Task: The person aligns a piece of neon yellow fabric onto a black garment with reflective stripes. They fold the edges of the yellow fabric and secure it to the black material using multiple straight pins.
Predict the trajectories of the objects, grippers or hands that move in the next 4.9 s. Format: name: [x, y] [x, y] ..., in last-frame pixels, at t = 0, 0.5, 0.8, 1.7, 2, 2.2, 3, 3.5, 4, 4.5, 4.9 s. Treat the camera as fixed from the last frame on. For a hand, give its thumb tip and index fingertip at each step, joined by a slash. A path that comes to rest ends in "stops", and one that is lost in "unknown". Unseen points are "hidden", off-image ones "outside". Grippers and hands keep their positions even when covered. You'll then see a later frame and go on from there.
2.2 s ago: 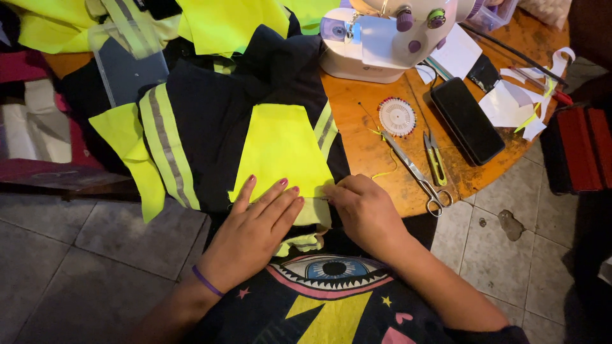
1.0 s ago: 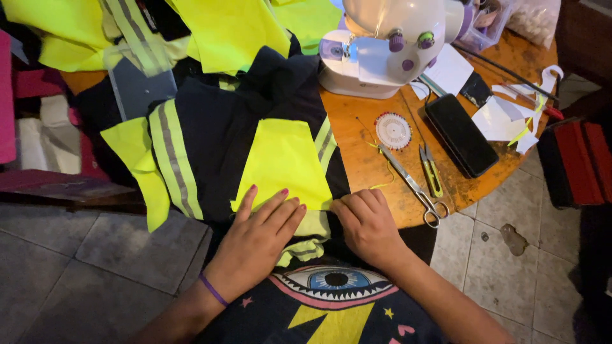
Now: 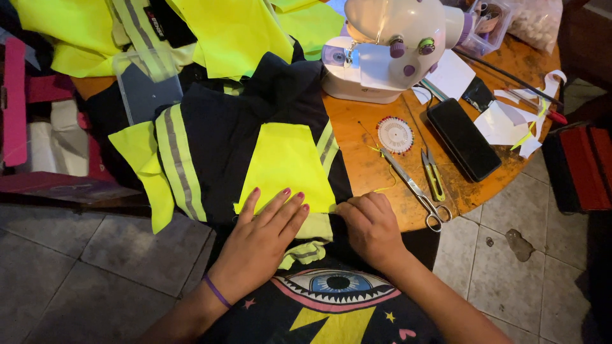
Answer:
straight pin with pale head: hidden hidden hidden hidden hidden [341, 195] [318, 203] stops
left hand: [283, 235]/[309, 208] [284, 237]/[309, 209] [287, 235]/[309, 209] [282, 234]/[308, 210] [285, 237]/[309, 211] [284, 238]/[308, 212] [284, 237]/[302, 212] [282, 232]/[295, 212] [228, 217]/[233, 207] [234, 218]/[239, 214] [234, 221]/[240, 214]
right hand: [346, 209]/[338, 207] [345, 209]/[337, 208] [345, 210]/[338, 208] [346, 215]/[336, 213] [371, 209]/[368, 191] [349, 205]/[346, 203] [313, 209]/[322, 206] stops

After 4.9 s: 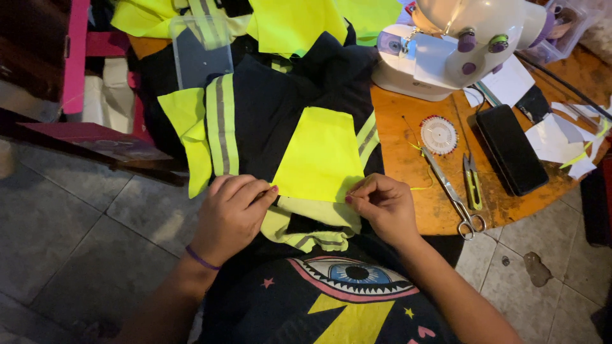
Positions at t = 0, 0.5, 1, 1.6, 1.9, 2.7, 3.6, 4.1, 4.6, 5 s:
straight pin with pale head: [349, 194] [346, 196] [374, 183] [385, 190] [385, 188] [385, 182] [384, 176] stops
left hand: [269, 198]/[276, 191] [320, 219]/[328, 201] [320, 219]/[329, 203] [322, 218]/[334, 203] [322, 218]/[334, 203] [321, 214]/[334, 200] [318, 214]/[333, 199] [314, 216]/[330, 200] [286, 204]/[292, 193] [284, 200]/[288, 194]
right hand: [347, 200]/[356, 200] [343, 202]/[349, 202] [379, 181]/[389, 184] [392, 196]/[402, 196] [383, 203]/[392, 201] [374, 197]/[374, 190] [372, 203]/[366, 199] stops

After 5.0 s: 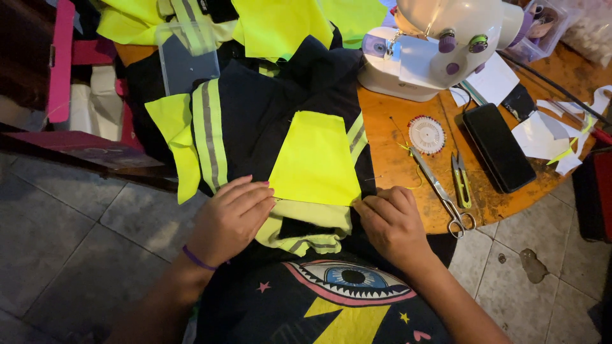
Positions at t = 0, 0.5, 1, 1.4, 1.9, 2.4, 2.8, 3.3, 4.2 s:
neon yellow trapezoid fabric piece: [316, 161] [316, 161] [315, 161] [317, 153] [324, 146] stops
black garment with reflective stripes: [276, 132] [276, 132] [277, 132] [282, 128] stops
left hand: [274, 205]/[278, 198] [269, 201]/[274, 195] [243, 176]/[222, 161] [258, 159]/[251, 159] [272, 162]/[284, 158] [274, 182]/[283, 184] [276, 171]/[280, 173] [288, 178]/[282, 173] [281, 195]/[283, 184]
right hand: [360, 209]/[354, 205] [361, 208]/[355, 204] [369, 206]/[383, 199] [375, 183]/[385, 186] [379, 183]/[388, 173] [376, 184]/[369, 182] [374, 184]/[365, 183] [369, 186]/[364, 186] [374, 188]/[368, 188]

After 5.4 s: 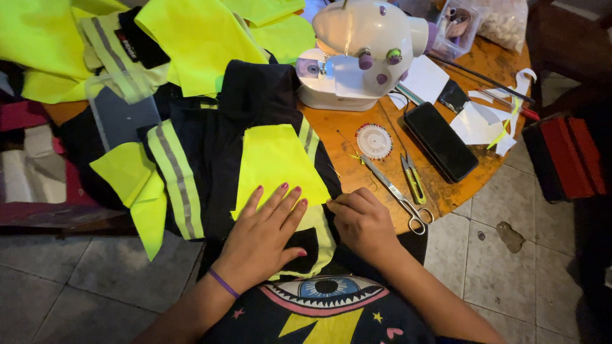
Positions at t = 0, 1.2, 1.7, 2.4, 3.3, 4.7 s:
straight pin with pale head: hidden [299, 189] [303, 202] [302, 204] hidden [298, 208]
left hand: [308, 252]/[308, 202] [307, 251]/[305, 204] [304, 250]/[303, 208] [303, 248]/[302, 210] [303, 248]/[291, 211] [304, 251]/[290, 213]
right hand: [334, 207]/[328, 206] [304, 190]/[306, 189] [307, 199]/[307, 197] [307, 199]/[305, 198] [308, 203]/[306, 202] [301, 206]/[300, 200]

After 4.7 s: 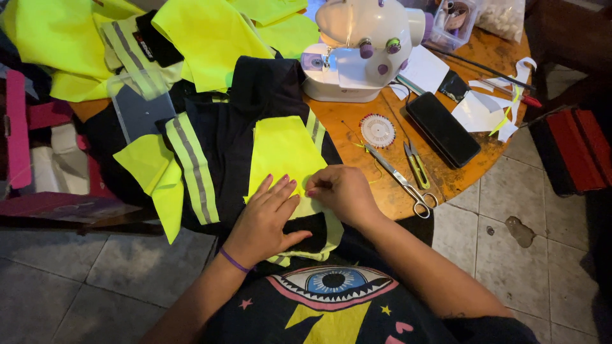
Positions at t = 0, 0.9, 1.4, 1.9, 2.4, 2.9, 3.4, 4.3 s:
left hand: [314, 233]/[300, 197] [312, 230]/[305, 196] [314, 232]/[308, 198] [256, 169]/[243, 152] [252, 164]/[252, 157] [252, 163]/[253, 158] [253, 166]/[254, 159] [297, 170]/[292, 137]
right hand: [310, 192]/[309, 186] [315, 193]/[312, 188] [317, 193]/[308, 189] [306, 153]/[301, 136] [302, 151]/[294, 137] [293, 127]/[294, 109] [292, 120]/[292, 115] [308, 177]/[304, 152]

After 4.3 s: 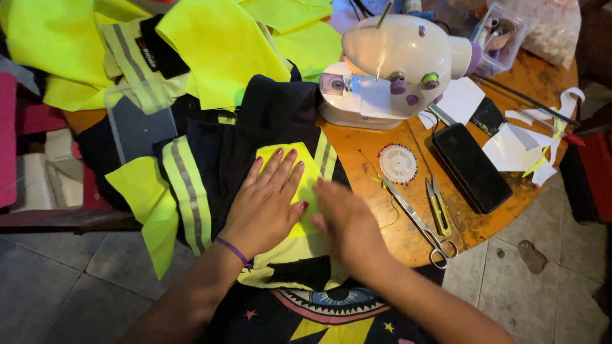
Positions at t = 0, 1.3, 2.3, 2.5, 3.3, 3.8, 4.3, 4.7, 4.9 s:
neon yellow trapezoid fabric piece: [287, 189] [298, 186] stops
straight pin with dark red head: [365, 157] [365, 157] [365, 157] [365, 157] [359, 158] [363, 167] [366, 177] [369, 184] [369, 184]
left hand: [305, 203]/[303, 165] [320, 217]/[308, 163] [321, 220]/[324, 174] [318, 222]/[323, 174] [318, 222]/[312, 177] [322, 221]/[310, 184] [321, 221]/[313, 183] [322, 222]/[319, 173] [323, 222]/[318, 174]
right hand: [316, 217]/[314, 188] [356, 224]/[343, 219] [307, 273]/[318, 206] [368, 195]/[357, 190] [363, 158]/[358, 160] [336, 220]/[325, 200] [346, 196]/[354, 189] [329, 215]/[338, 208] [330, 209]/[337, 188]

